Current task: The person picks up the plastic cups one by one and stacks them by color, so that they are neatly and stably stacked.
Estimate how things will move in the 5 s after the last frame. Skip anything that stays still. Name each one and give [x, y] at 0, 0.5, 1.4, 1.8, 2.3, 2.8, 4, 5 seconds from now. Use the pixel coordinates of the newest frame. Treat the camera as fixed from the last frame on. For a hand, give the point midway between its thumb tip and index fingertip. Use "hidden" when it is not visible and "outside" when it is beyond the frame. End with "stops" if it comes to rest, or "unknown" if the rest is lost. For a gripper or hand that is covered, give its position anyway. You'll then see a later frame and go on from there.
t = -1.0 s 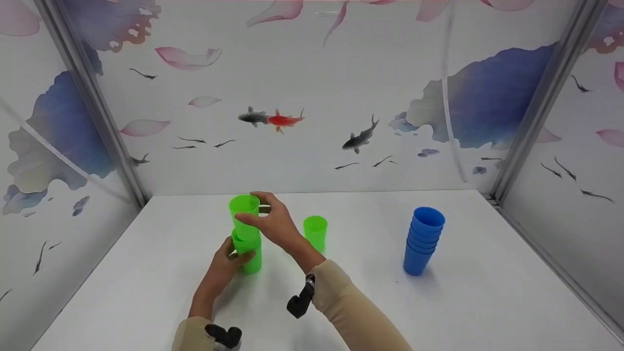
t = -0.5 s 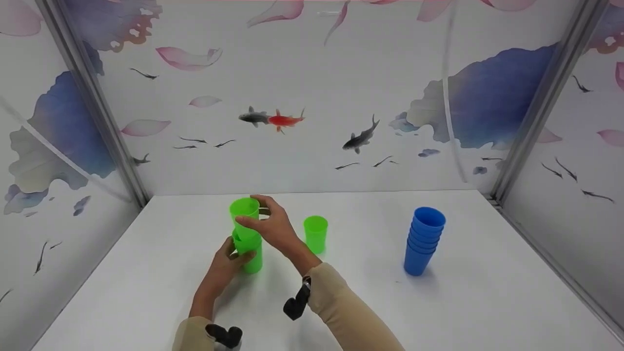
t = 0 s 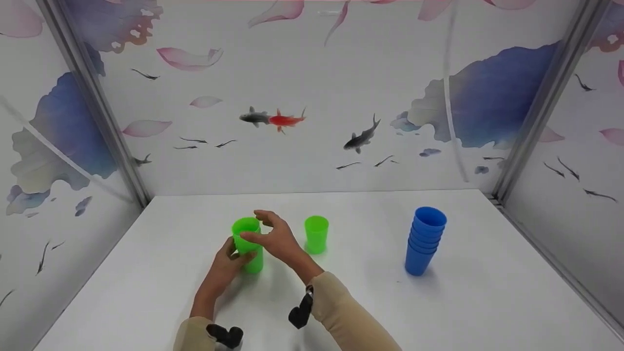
green plastic cup: [317, 235] [317, 235] [317, 235] [317, 235] [316, 234] [317, 231] [281, 201] [244, 208]
right hand: [254, 222] [272, 219] [319, 219] [322, 224] [320, 226] [319, 222] [282, 195] [246, 201]

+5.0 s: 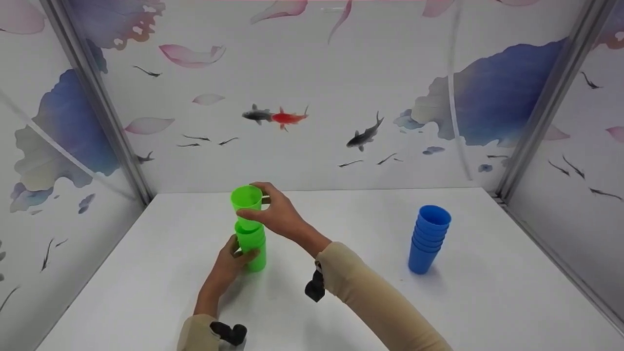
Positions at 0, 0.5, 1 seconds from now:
green plastic cup: [248, 207] [247, 218] [250, 229]
right hand: [250, 199] [248, 212] [253, 222]

